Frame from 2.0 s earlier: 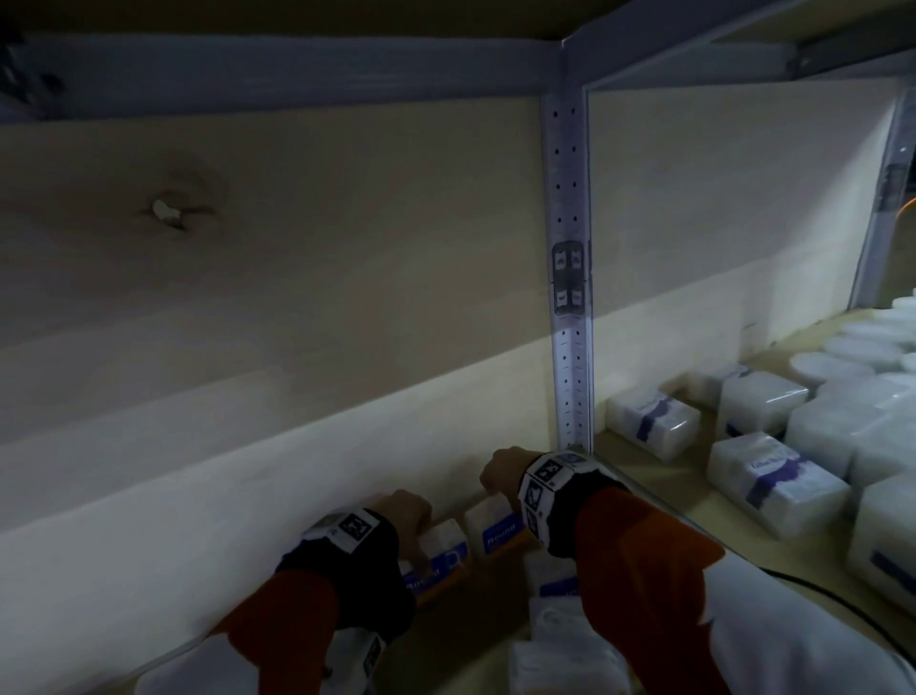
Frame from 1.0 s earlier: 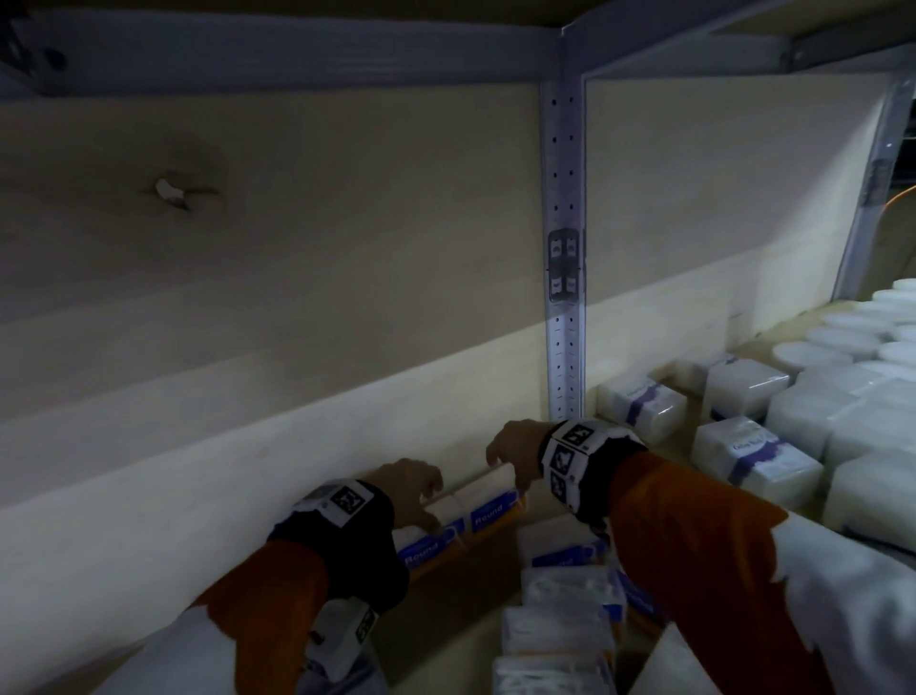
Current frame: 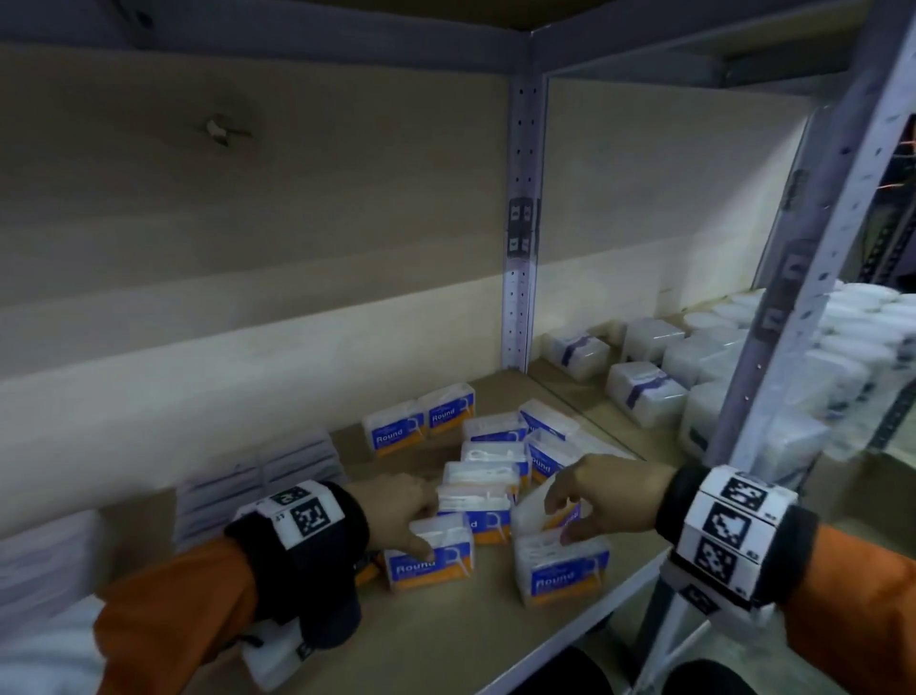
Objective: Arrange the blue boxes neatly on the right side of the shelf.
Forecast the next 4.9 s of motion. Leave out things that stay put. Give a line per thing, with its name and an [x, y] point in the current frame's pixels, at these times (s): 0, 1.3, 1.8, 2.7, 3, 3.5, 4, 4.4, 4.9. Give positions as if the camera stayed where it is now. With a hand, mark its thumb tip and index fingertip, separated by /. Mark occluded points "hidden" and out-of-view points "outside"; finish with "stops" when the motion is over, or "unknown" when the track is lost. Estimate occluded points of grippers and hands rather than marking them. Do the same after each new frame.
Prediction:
blue and orange floss pick box: [429, 553] [412, 509] [411, 442] [416, 440] [413, 438] [414, 436] [412, 441] stops
blue and orange floss pick box: [561, 566] [550, 471] [479, 376] [453, 412] [448, 413] [448, 410] [450, 410] [450, 404] [455, 394]
left hand: [439, 552]/[432, 514] [419, 498]/[412, 468] [414, 437]/[405, 414] [408, 441]/[398, 429] [404, 442]/[399, 429] [404, 438]/[396, 423] [407, 440]/[399, 420] [407, 432]/[396, 423] [447, 437]/[455, 428]
right hand: [553, 534]/[535, 504] [570, 472]/[542, 434] [497, 381]/[483, 351] [467, 398]/[458, 391] [466, 404]/[455, 391] [463, 398]/[455, 392] [470, 412]/[450, 394] [470, 408]/[454, 388] [499, 420]/[485, 401]

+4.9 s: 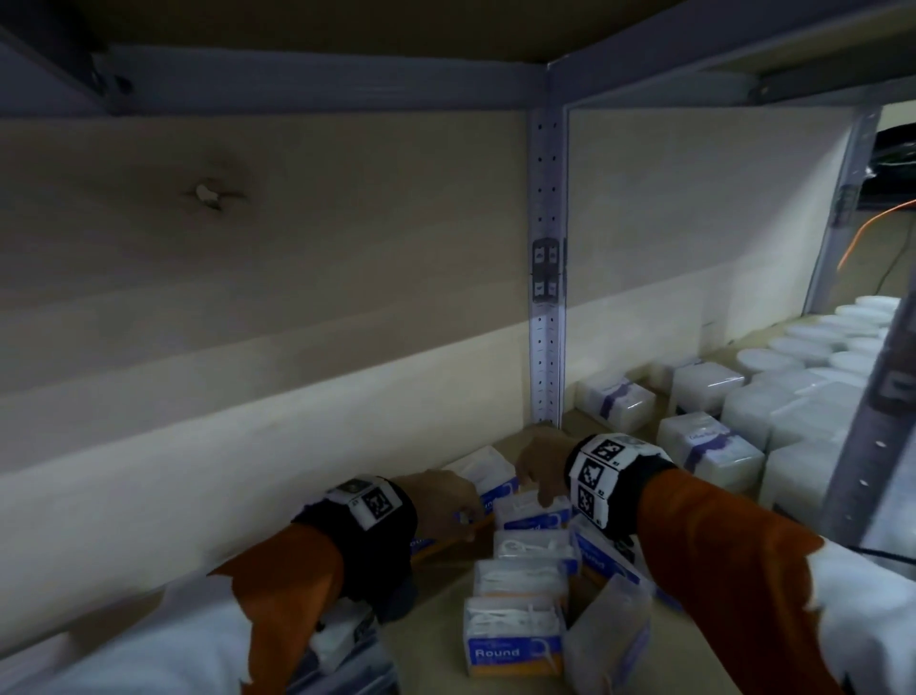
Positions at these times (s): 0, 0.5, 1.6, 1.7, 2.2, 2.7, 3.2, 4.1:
blue and orange floss pick box: [535, 547] [537, 548] [450, 567] [442, 568] [444, 566] [446, 558] stops
blue and orange floss pick box: [531, 513] [535, 509] [527, 522] [526, 521] [513, 520] [506, 519] stops
left hand: [476, 528]/[484, 512] [515, 544]/[511, 527] [425, 560]/[438, 526] [424, 565]/[428, 528] [430, 559]/[425, 526] unknown

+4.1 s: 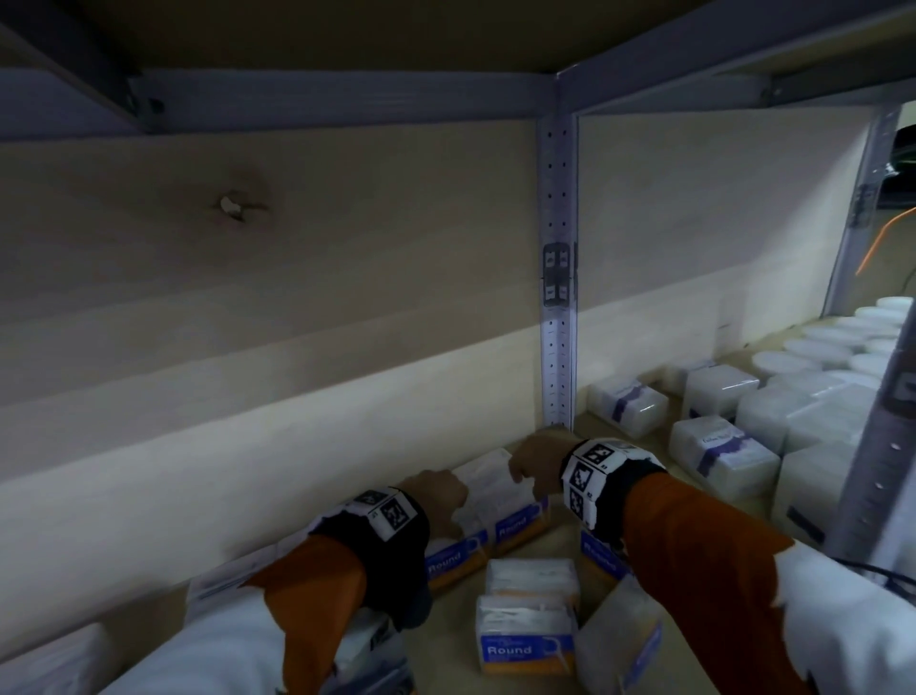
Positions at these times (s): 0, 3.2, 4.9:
blue and orange floss pick box: [455, 550] hidden [441, 519]
blue and orange floss pick box: [531, 579] [540, 566] [516, 599]
blue and orange floss pick box: [603, 555] [572, 550] [574, 552]
left hand: [465, 527]/[461, 494] [502, 562]/[496, 526] [462, 585]/[446, 550]
right hand: [534, 493]/[512, 471] [574, 537]/[568, 503] [555, 515]/[550, 485]

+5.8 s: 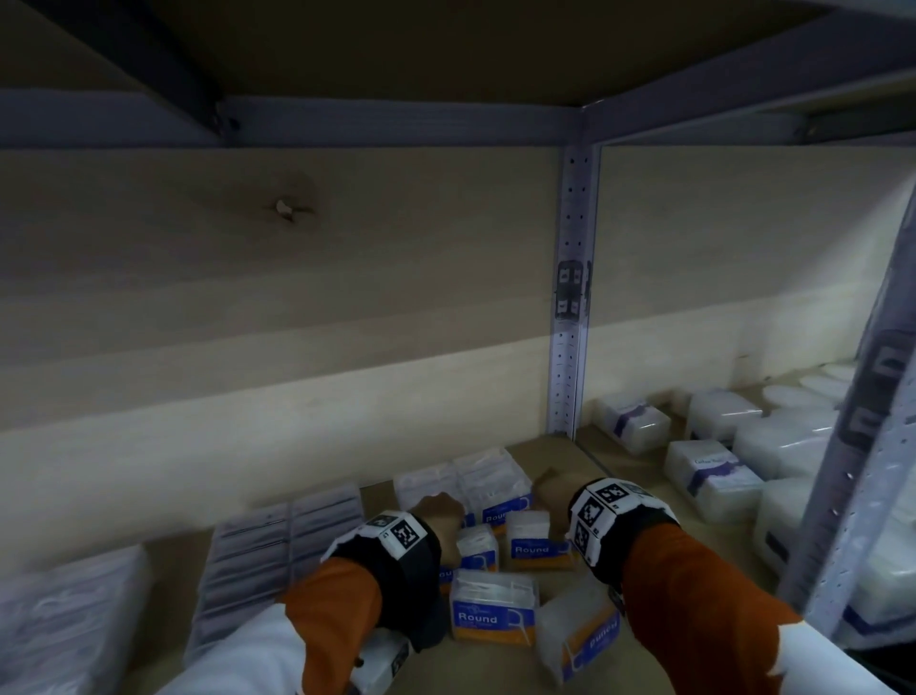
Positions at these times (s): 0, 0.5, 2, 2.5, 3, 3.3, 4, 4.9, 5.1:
blue and orange floss pick box: [474, 552] [470, 542] [463, 548] [442, 516] stops
blue and orange floss pick box: [537, 540] [508, 523] [505, 527] [505, 519] stops
blue and orange floss pick box: [494, 606] [494, 606] [494, 606] [494, 606] [494, 608] [495, 608] [496, 610] [481, 581] [479, 572]
blue and orange floss pick box: hidden hidden hidden [587, 511] [584, 509] [582, 511] [591, 470] [542, 544] [538, 547]
left hand: [453, 554]/[447, 530] [445, 543]/[438, 518] [438, 530]/[441, 508] [477, 551]/[484, 546] [494, 604]/[500, 571] [492, 603]/[501, 570] [493, 602]/[497, 574] [471, 580]/[457, 567] [475, 573]/[461, 546]
right hand: [552, 528]/[540, 497] [526, 496]/[516, 482] [526, 504]/[506, 480] [581, 489]/[576, 467] [595, 521]/[606, 492] [594, 526]/[599, 483] [606, 461]/[609, 435] [574, 536]/[547, 501] [573, 538]/[546, 507]

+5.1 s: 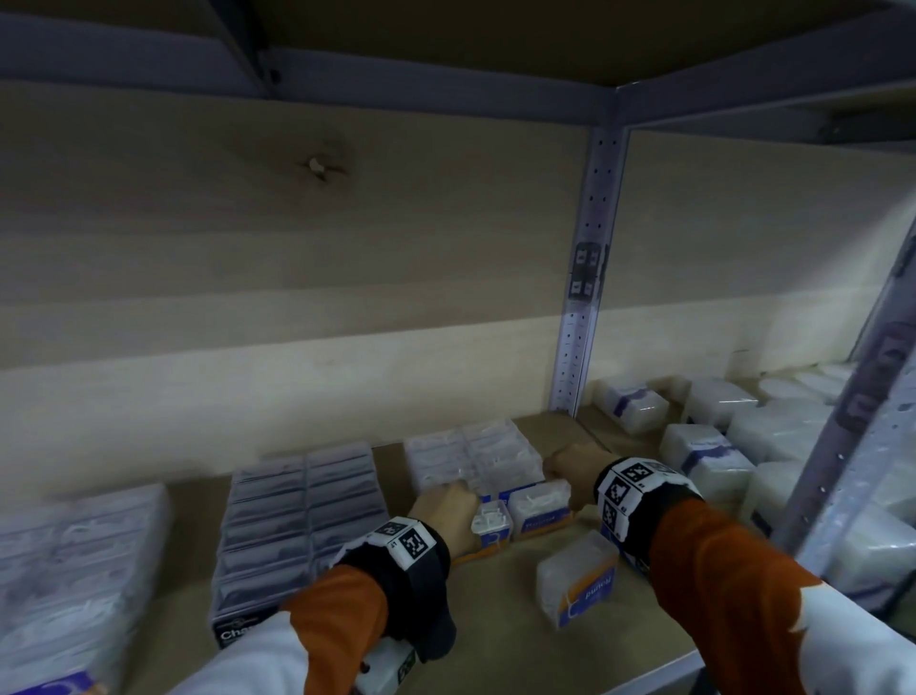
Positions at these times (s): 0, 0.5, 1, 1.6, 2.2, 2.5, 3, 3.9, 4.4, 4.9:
blue and orange floss pick box: [485, 527] [483, 526] [482, 525] [481, 525] [481, 526] [481, 527] [473, 513] stops
blue and orange floss pick box: [577, 579] [577, 579] [577, 579] [577, 579] [577, 579] [577, 579] [577, 579] [540, 583] stops
blue and orange floss pick box: [635, 542] [635, 542] [635, 542] [635, 542] [635, 542] [635, 542] [635, 542] [615, 562] [604, 573] [605, 574]
left hand: [481, 528]/[468, 504] [484, 526]/[470, 493] [473, 519]/[466, 492] [470, 521]/[465, 497] [470, 520]/[463, 492] [492, 508]/[485, 480] [576, 539]/[552, 533] [540, 577]/[520, 549] [555, 576]/[535, 550] [547, 563]/[528, 546]
right hand: [573, 504]/[548, 475] [563, 504]/[538, 474] [560, 501]/[535, 472] [561, 498]/[535, 471] [558, 496]/[533, 468] [566, 494]/[549, 466] [625, 518]/[621, 481] [609, 550]/[613, 516] [602, 564]/[604, 525] [600, 566]/[606, 526]

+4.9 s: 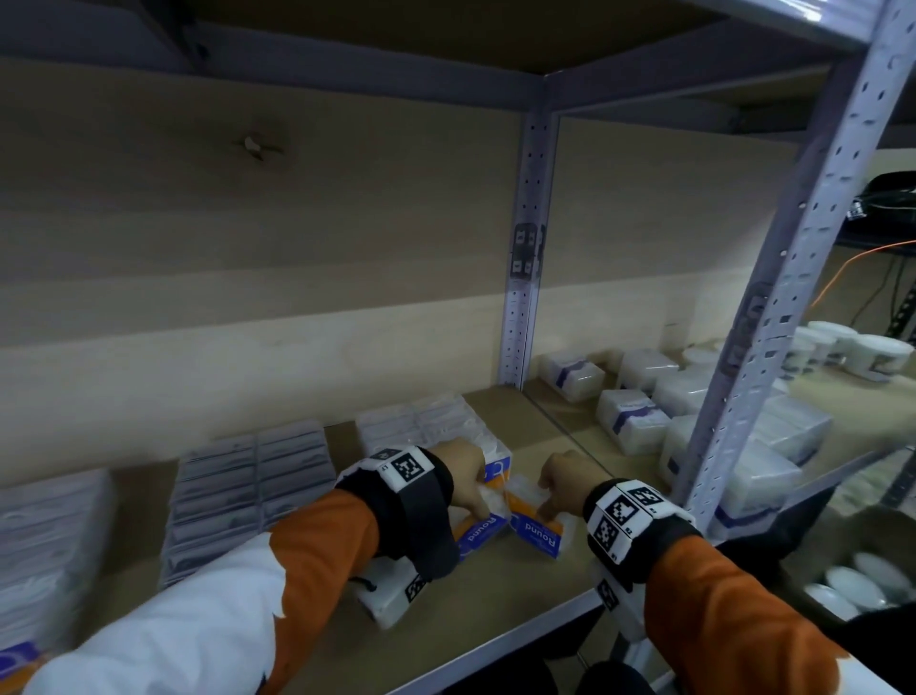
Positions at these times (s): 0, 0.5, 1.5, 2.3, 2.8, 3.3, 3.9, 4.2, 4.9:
blue and orange floss pick box: [478, 523] [459, 519] [433, 541] [435, 542] [434, 542] [436, 543] [436, 540] [443, 540] [447, 506]
blue and orange floss pick box: [537, 519] [536, 518] [535, 519] [528, 517] [518, 513] [518, 514] [517, 519] [515, 514] [493, 488]
left hand: [484, 512]/[466, 498] [438, 532]/[432, 493] [435, 546]/[427, 515] [434, 548]/[423, 519] [434, 549]/[429, 521] [434, 547]/[425, 516] [433, 546]/[423, 520] [433, 534]/[427, 510] [443, 505]/[437, 475]
right hand: [535, 514]/[542, 480] [536, 514]/[542, 480] [517, 510]/[529, 477] [518, 499]/[525, 470] [542, 525]/[544, 492] [557, 545]/[559, 516] [529, 534]/[532, 497] [527, 514]/[519, 485] [511, 481]/[484, 453]

